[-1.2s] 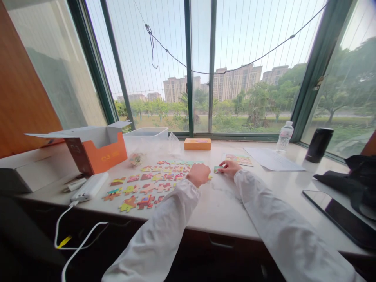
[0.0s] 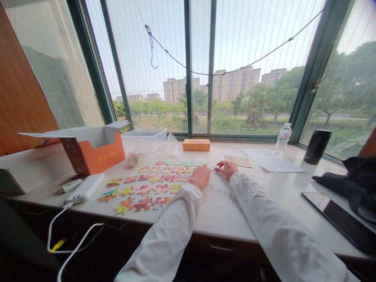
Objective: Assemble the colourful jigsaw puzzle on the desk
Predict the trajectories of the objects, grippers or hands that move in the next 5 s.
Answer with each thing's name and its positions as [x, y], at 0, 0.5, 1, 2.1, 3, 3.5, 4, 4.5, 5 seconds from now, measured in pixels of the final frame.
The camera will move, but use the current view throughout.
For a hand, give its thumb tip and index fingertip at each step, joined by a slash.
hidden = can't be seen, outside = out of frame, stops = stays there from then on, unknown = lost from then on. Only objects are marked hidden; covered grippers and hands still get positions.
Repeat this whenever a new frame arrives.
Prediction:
red-orange patterned puzzle piece: hidden hidden hidden hidden hidden [159, 167] [158, 164] [165, 156] [197, 156]
left hand: [207, 175]/[210, 175] [206, 176]/[210, 175] [205, 175]/[209, 175] [155, 158]/[156, 157] [152, 167]/[154, 165] [154, 170]/[156, 167] [155, 168]/[156, 164] [163, 160]/[163, 159] [193, 157]/[193, 156]
right hand: [215, 169]/[217, 167] [215, 171]/[217, 168] [215, 171]/[216, 168] [215, 165]/[216, 167] [167, 163]/[169, 162] [162, 168]/[165, 164] [157, 165]/[163, 160] [165, 159]/[170, 154] [198, 162]/[201, 157]

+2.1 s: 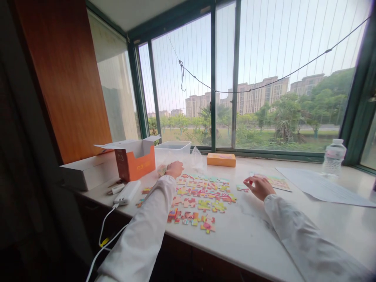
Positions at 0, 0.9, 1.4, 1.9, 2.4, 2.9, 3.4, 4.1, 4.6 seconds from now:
red-orange patterned puzzle piece: hidden hidden [186, 177] [185, 175] [193, 168] [225, 170] [251, 181] [249, 188] [248, 187]
left hand: [183, 169]/[184, 168] [179, 177]/[181, 176] [181, 180]/[182, 177] [182, 179]/[183, 175] [190, 171]/[190, 170] [221, 171]/[221, 170] [251, 183]/[248, 180] [237, 187]/[245, 186] [238, 187]/[245, 188]
right hand: [245, 182]/[245, 184] [193, 175]/[195, 174] [187, 179]/[190, 176] [184, 176]/[189, 172] [193, 170]/[197, 166] [226, 177]/[229, 172] [256, 186]/[256, 180] [255, 191]/[255, 185] [251, 188]/[251, 185]

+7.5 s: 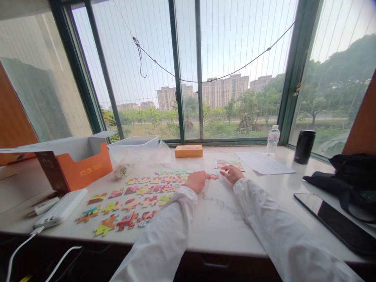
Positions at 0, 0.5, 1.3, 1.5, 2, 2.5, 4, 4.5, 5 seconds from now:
left hand: [202, 180]/[212, 179] [203, 180]/[212, 179] [203, 180]/[211, 178] [203, 180]/[210, 179] [203, 180]/[210, 178] [203, 180]/[210, 178] [212, 181]/[212, 179] [229, 191]/[228, 189] [166, 239]/[168, 225]
right hand: [221, 173]/[222, 170] [229, 169]/[230, 166] [219, 177]/[217, 174] stops

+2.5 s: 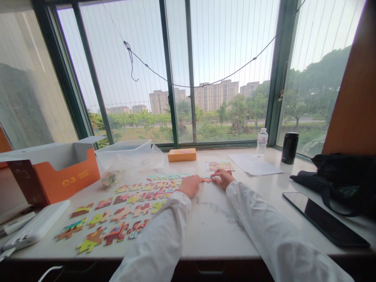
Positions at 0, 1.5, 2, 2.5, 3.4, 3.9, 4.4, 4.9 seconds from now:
left hand: [196, 184]/[204, 182] [205, 184]/[206, 183] [222, 194]/[221, 192] [159, 248]/[161, 233] [88, 259]/[93, 246] [90, 264]/[102, 241] [104, 266]/[115, 245] [108, 264]/[115, 243]

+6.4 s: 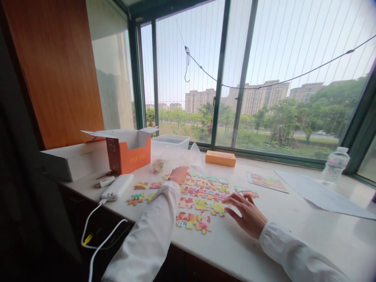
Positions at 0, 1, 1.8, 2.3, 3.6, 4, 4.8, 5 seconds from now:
mint green puzzle piece: hidden [192, 173] [190, 171] [207, 167] [268, 190] [265, 190] [265, 193] [265, 193]
left hand: [186, 173]/[189, 169] [187, 175]/[191, 171] [185, 171]/[188, 169] [200, 171]/[202, 163] [249, 190]/[257, 188] [249, 192]/[256, 193] [250, 192]/[256, 193] [250, 190]/[257, 187]
right hand: [226, 207]/[222, 204] [194, 177]/[196, 174] [192, 177]/[194, 171] [210, 174]/[211, 166] [270, 196]/[270, 190] [268, 192]/[265, 189] [272, 189]/[270, 187] [275, 189]/[274, 188]

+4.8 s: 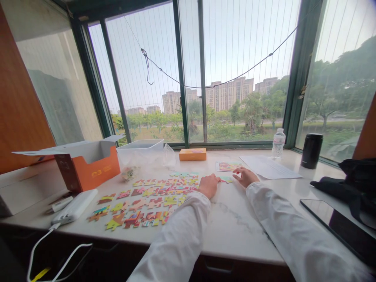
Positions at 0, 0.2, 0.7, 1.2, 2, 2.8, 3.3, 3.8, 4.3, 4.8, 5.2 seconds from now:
green and yellow puzzle piece: hidden hidden hidden hidden [175, 176] [176, 167] [225, 167] [233, 173] [231, 179] stops
left hand: [214, 182]/[221, 181] [214, 180]/[220, 176] [183, 164]/[188, 161] [172, 177]/[174, 171] [171, 179]/[173, 174] [173, 168]/[173, 166] [177, 168]/[179, 167] [195, 164]/[194, 167] [223, 180]/[229, 178] stops
right hand: [234, 175]/[233, 174] [236, 174]/[236, 174] [235, 175]/[235, 175] [215, 178]/[215, 178] [176, 178]/[179, 175] [179, 169]/[179, 168] [227, 168]/[227, 164] [236, 173]/[234, 171] [235, 177]/[236, 175] stops

